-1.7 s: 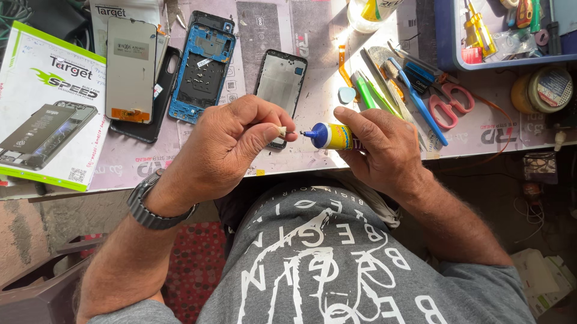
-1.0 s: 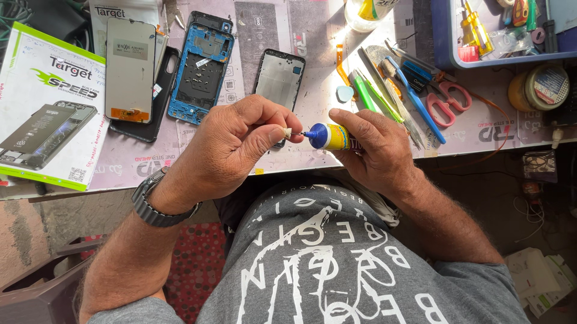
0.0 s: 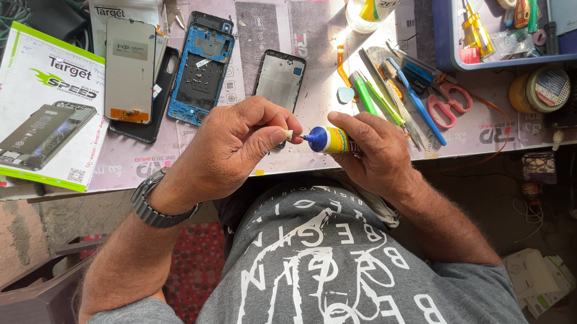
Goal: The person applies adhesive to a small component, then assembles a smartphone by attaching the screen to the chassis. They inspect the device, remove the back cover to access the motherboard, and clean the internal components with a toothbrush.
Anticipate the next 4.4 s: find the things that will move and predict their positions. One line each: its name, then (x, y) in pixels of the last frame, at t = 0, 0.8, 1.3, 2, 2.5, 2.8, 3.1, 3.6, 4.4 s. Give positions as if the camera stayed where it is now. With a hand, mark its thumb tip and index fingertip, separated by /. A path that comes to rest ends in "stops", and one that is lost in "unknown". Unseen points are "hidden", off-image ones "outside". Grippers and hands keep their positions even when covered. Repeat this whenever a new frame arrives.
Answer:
yellow T7000 glue tube: (335, 140) (332, 140) (327, 140) (327, 139) (329, 143) (328, 148) (324, 151) (321, 150) (326, 146)
left hand: (283, 133)/(287, 133) (281, 133)/(275, 137) (279, 126)/(267, 138) (282, 126)/(271, 132) (285, 134)/(276, 131) (284, 138)/(280, 131) (283, 140)/(284, 133) (294, 141)/(291, 138) (305, 134)/(291, 131)
right hand: (325, 148)/(333, 114) (331, 149)/(332, 113) (327, 145)/(329, 114) (328, 149)/(325, 114) (320, 165)/(318, 126) (321, 171)/(315, 135) (317, 173)/(310, 136) (313, 168)/(313, 126) (314, 162)/(319, 123)

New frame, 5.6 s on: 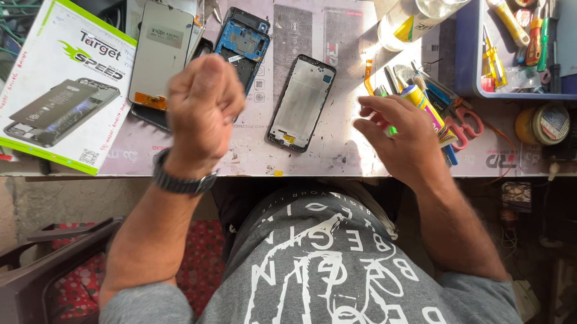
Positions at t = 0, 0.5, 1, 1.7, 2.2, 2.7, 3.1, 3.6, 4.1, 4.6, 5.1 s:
phone display panel: (161, 56) (161, 56) (161, 56) (162, 51) (153, 53) (239, 57) (358, 84) (361, 127) (358, 119) (369, 113) (396, 110)
phone chassis with motherboard: (302, 103) (302, 103) (302, 103) (302, 103) (302, 103) (302, 103) (301, 102) (300, 102) (298, 101) (313, 85) (304, 84)
left hand: (212, 74)/(217, 106) (230, 129)/(210, 104) (237, 122)/(194, 90) (184, 96)/(135, 70) (174, 87)/(108, 57) (229, 119)/(188, 78) (335, 120)/(300, 78) (294, 98)/(270, 72) (302, 87)/(281, 99) (295, 67)/(323, 76) (272, 71)/(322, 70)
right hand: (357, 126)/(360, 102) (304, 51)/(301, 35) (270, 29)/(270, 14) (183, 15)/outside outside (268, 103)/(259, 47) (361, 109)/(354, 54) (373, 135)/(349, 110) (369, 123)/(346, 105) (375, 129)/(357, 94) (393, 140)/(375, 79)

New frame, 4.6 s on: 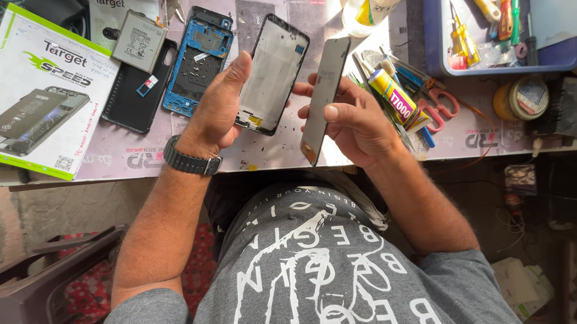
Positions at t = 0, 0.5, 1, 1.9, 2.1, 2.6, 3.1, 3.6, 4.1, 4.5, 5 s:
phone display panel: (325, 97) (342, 89) (358, 97) (345, 101) (338, 101) (330, 100) (328, 98) (321, 100) (318, 100) (317, 99) (313, 95)
phone chassis with motherboard: (271, 75) (253, 75) (247, 91) (288, 99) (284, 99) (285, 98) (289, 99) (292, 101) stops
left hand: (239, 55)/(280, 64) (215, 62)/(271, 57) (209, 90)/(250, 61) (295, 168)/(268, 83) (295, 163)/(267, 80) (297, 156)/(269, 79) (298, 156)/(272, 83) (300, 154)/(275, 84) (299, 152)/(276, 86) (299, 153)/(277, 86) (301, 145)/(288, 89)
right hand: (329, 112)/(314, 79) (341, 121)/(323, 61) (353, 136)/(341, 76) (320, 148)/(344, 74) (317, 149)/(337, 76) (316, 144)/(331, 81) (312, 147)/(325, 85) (310, 149)/(319, 83) (309, 150)/(316, 88) (308, 147)/(315, 88) (309, 139)/(319, 84)

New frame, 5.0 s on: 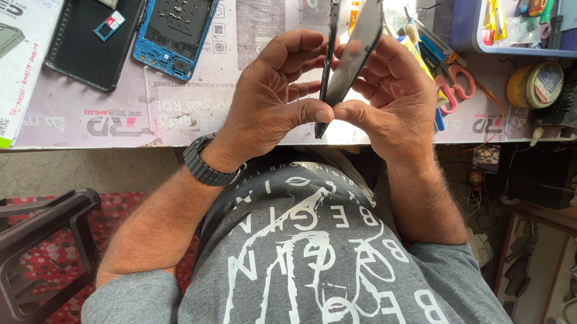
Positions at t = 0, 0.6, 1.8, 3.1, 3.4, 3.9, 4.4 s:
phone display panel: (352, 58) (322, 59) (327, 82) (299, 37) (303, 52) (319, 53) (332, 91)
phone chassis with motherboard: (328, 61) (318, 59) (327, 82) (296, 39) (303, 52) (319, 53) (332, 91)
left hand: (328, 120)/(318, 46) (325, 107)/(318, 45) (295, 118)/(340, 47) (305, 64)/(305, 27) (297, 85)/(316, 36) (300, 71)/(322, 32) (325, 99)/(333, 78)
right hand: (342, 115)/(359, 44) (332, 96)/(336, 53) (324, 158)/(339, 102) (323, 96)/(338, 87) (356, 100)/(361, 61) (356, 102)/(348, 95) (356, 96)/(367, 55)

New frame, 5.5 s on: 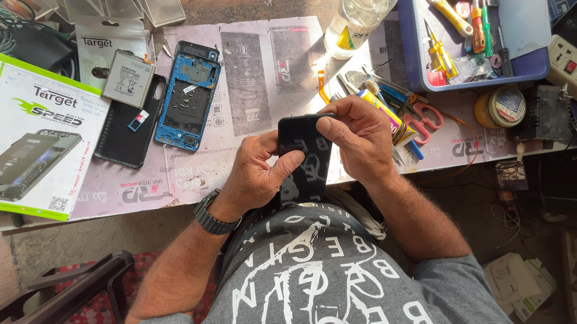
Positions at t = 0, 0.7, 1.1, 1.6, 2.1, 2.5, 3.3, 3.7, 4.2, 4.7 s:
phone display panel: (304, 157) (277, 118) (279, 103) (293, 132) (298, 147) (273, 115) (275, 117) hidden hidden hidden
phone chassis with motherboard: (304, 157) (277, 118) (279, 103) (293, 132) (298, 147) (273, 115) (275, 117) (268, 114) (256, 127) (250, 129)
left hand: (300, 156)/(306, 142) (274, 111)/(277, 109) (280, 104)/(280, 102) (283, 123)/(294, 110) (293, 138)/(301, 121) (259, 106)/(266, 94) (266, 113)/(271, 96) (270, 122)/(268, 93) (254, 128)/(252, 90) (254, 143)/(247, 95)
right hand: (325, 125)/(325, 114) (289, 152)/(316, 96) (275, 155)/(282, 106) (308, 124)/(310, 91) (313, 112)/(308, 105) (305, 139)/(295, 118) (306, 147)/(310, 136) (295, 147)/(290, 135) (368, 121)/(334, 123) (319, 155)/(306, 140)

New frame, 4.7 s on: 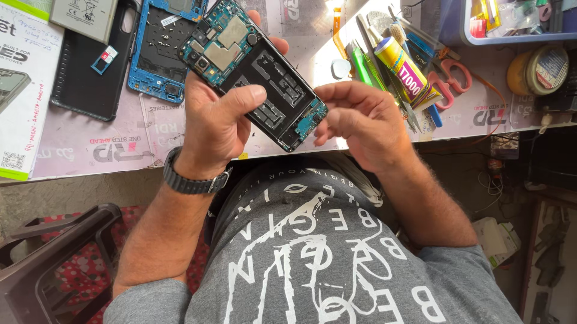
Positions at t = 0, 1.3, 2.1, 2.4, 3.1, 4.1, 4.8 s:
phone chassis with motherboard: (253, 76) (256, 102) (258, 104) (260, 105) (255, 105) (258, 108) (254, 102)
left hand: (259, 94)/(253, 28) (280, 143)/(283, 129) (273, 134)/(278, 117) (271, 131)/(276, 107) (274, 139)/(280, 132) (283, 143)/(287, 130) (272, 129)/(275, 113)
right hand: (334, 116)/(319, 96) (321, 153)/(314, 136) (319, 159)/(310, 139) (320, 158)/(310, 137) (317, 154)/(309, 138) (310, 147)/(306, 127) (318, 147)/(307, 124)

